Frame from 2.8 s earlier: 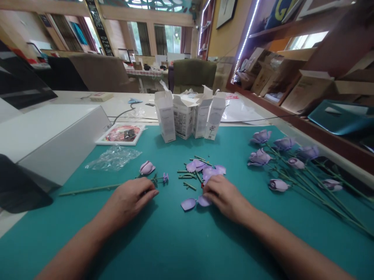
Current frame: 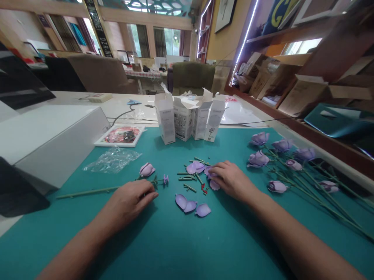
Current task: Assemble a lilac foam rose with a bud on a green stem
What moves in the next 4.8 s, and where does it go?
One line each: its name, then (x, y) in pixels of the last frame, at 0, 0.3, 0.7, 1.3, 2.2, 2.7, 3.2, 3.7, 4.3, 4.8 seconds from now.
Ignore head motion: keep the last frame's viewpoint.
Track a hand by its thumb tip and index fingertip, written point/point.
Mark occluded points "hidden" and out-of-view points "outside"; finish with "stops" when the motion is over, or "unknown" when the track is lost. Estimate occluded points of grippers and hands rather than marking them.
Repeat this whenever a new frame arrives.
small pale lilac inner petal: hidden hidden (232, 196) (273, 174) stops
small pale lilac inner petal: hidden hidden hidden (210, 213) (213, 210) (215, 208) (214, 205) (213, 202) hidden hidden
left hand: (156, 192)/(151, 199) (155, 192)/(151, 198) (155, 191)/(151, 199) (198, 215)/(198, 214) (209, 210)/(209, 213) (217, 212)/(220, 209) (216, 219)/(217, 211) (224, 194)/(226, 188) (263, 165)/(257, 150) (259, 165)/(256, 153)
right hand: (210, 178)/(206, 175) (202, 169)/(196, 170) (216, 164)/(211, 163) (289, 161)/(280, 156) (265, 172)/(264, 176) (265, 179)/(263, 183) (258, 181)/(260, 176) (308, 188)/(305, 187) (305, 189)/(305, 191) (304, 187)/(303, 189)

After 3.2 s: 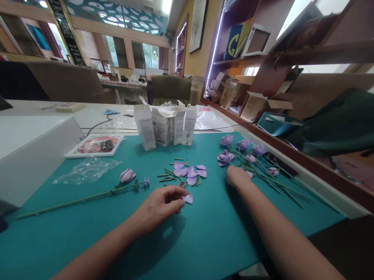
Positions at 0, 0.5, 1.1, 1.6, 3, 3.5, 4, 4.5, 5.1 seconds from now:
small pale lilac inner petal: (238, 168) (238, 168) (238, 168) (238, 168) (238, 168) (238, 168) (238, 168) (241, 166) (249, 181)
left hand: (187, 202)/(190, 198) (192, 181)/(195, 178) (228, 161)/(224, 150) (226, 162)/(224, 153) (228, 155)/(228, 153) (227, 157)/(226, 155) (227, 156)/(226, 153) stops
right hand: (226, 175)/(229, 171) (260, 175)/(259, 175) (259, 176)/(259, 178) (257, 174)/(257, 176) (258, 172)/(254, 173) (255, 174)/(252, 175) (251, 172)/(249, 173) (244, 168)/(239, 167) (254, 181)/(253, 183)

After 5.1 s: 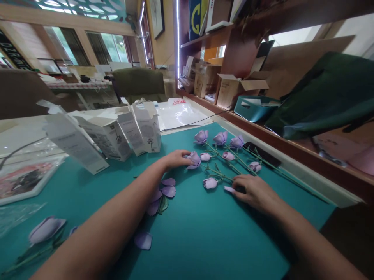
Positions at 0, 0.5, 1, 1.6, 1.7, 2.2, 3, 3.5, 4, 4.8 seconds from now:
small pale lilac inner petal: (230, 189) (229, 180) (232, 176) (123, 217) (105, 226) (74, 236) (85, 237) (70, 255) (74, 257) (74, 248)
small pale lilac inner petal: hidden hidden hidden (100, 218) (77, 237) (65, 239) (71, 247) (71, 247) (67, 253) (69, 247)
left hand: (196, 165)/(196, 157) (199, 160)/(196, 151) (193, 157)/(187, 147) (107, 225)/(115, 216) (84, 239)/(98, 229) (65, 244)/(82, 219) (72, 244)/(86, 234) (71, 251)/(87, 240) (71, 256)/(88, 243) (70, 269)/(93, 231)
right hand: (234, 190)/(233, 192) (232, 182)/(232, 183) (234, 180)/(234, 180) (118, 231)/(130, 222) (100, 241)/(108, 228) (51, 263)/(71, 240) (75, 240)/(86, 230) (56, 265)/(75, 247) (59, 267)/(71, 255) (73, 251)/(64, 251)

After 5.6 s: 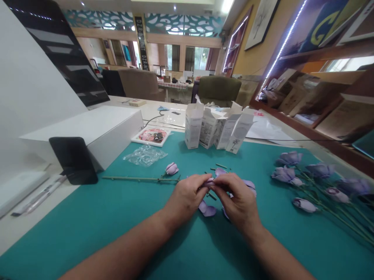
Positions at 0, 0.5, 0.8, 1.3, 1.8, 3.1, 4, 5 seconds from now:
green stem with lilac bud: (148, 180) (148, 180) (148, 180) (148, 180) (148, 180) (156, 179) stops
small pale lilac inner petal: (210, 182) (211, 184) (212, 184) (217, 185) (220, 176) hidden hidden (201, 182)
small pale lilac inner petal: (210, 180) (211, 182) (210, 183) (217, 184) (220, 175) hidden hidden (201, 184)
left hand: (209, 187)/(213, 177) (210, 187)/(217, 182) (213, 188)/(217, 188) (217, 191)/(217, 202) (189, 180)/(189, 173) (188, 179)/(187, 184) stops
right hand: (213, 185)/(212, 186) (214, 185)/(209, 181) (213, 184)/(212, 183) (211, 183)/(215, 189) (216, 178)/(217, 178) (199, 182)/(196, 182) (199, 184)/(196, 181) (232, 213)/(227, 212)

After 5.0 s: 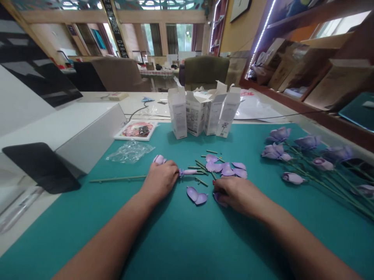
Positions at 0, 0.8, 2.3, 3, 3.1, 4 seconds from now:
green stem with lilac bud: (140, 178) (137, 179) (142, 179) (138, 181) (137, 182) (137, 185)
large lilac petal: (220, 198) (194, 169) (191, 169) (186, 170) (186, 171) (189, 169)
right hand: (223, 197)/(218, 197) (192, 178)/(197, 172) (192, 172)/(196, 180) (193, 173)/(197, 181) (193, 173)/(196, 181) (200, 170)/(204, 174)

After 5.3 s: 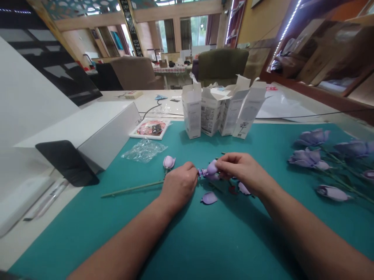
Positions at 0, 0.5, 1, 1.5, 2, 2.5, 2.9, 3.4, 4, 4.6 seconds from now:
green stem with lilac bud: (158, 183) (160, 186) (159, 184) (160, 182) (159, 179) (141, 184) (160, 175) (155, 174) (159, 174) (169, 174)
large lilac petal: (213, 167) (210, 167) (210, 167) (212, 168) (210, 162) (194, 153) (195, 146) (195, 133) (199, 139) (197, 142)
large lilac petal: (213, 177) (215, 177) (215, 180) (216, 182) (216, 178) (202, 162) (195, 155) (202, 142) (211, 144) (211, 146)
large lilac petal: (209, 198) (209, 198) (209, 198) (209, 198) (209, 198) (206, 196) (209, 185) (218, 159) (234, 170) (226, 173)
small pale lilac inner petal: hidden hidden hidden hidden hidden hidden (207, 150) (212, 138) (220, 141) (220, 142)
left hand: (197, 174)/(195, 178) (198, 175)/(196, 180) (197, 176)/(196, 181) (199, 179)/(198, 183) (197, 176)/(196, 179) (187, 166)/(189, 171) (188, 165)/(188, 169) (192, 156)/(189, 162) (198, 162)/(188, 168) (194, 164)/(189, 170)
right hand: (214, 163)/(217, 169) (210, 163)/(219, 169) (211, 162)/(220, 170) (211, 165)/(219, 170) (214, 157)/(218, 165) (214, 206)/(209, 206) (209, 189)/(210, 197) (218, 160)/(217, 165) (229, 166)/(225, 176) (232, 174)/(225, 183)

